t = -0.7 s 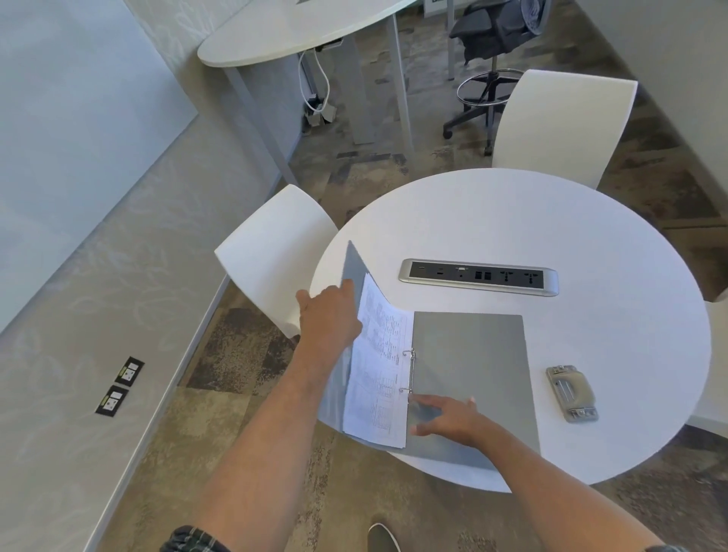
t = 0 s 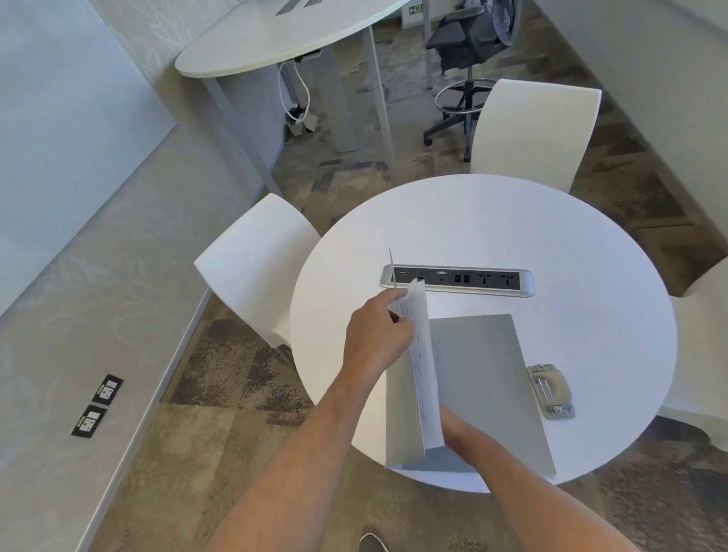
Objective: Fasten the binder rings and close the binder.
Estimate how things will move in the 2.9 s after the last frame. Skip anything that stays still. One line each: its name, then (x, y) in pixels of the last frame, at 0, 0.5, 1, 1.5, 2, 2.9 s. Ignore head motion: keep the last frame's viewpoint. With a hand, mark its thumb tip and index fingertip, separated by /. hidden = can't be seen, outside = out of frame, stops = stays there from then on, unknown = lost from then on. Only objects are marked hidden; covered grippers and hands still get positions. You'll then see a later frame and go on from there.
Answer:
grey ring binder with papers: (449, 389) (455, 393) (465, 394) (467, 396) (457, 395) (453, 397)
left hand: (399, 322)/(409, 290) (487, 360)/(455, 305) (496, 467)/(462, 367) (458, 452)/(438, 372) (438, 445)/(420, 373) (432, 440)/(415, 374)
right hand: (408, 403)/(401, 412) (461, 365)/(442, 379) (515, 393)/(506, 400) (539, 378)/(516, 397) (497, 394)/(512, 394) (485, 417)/(487, 378)

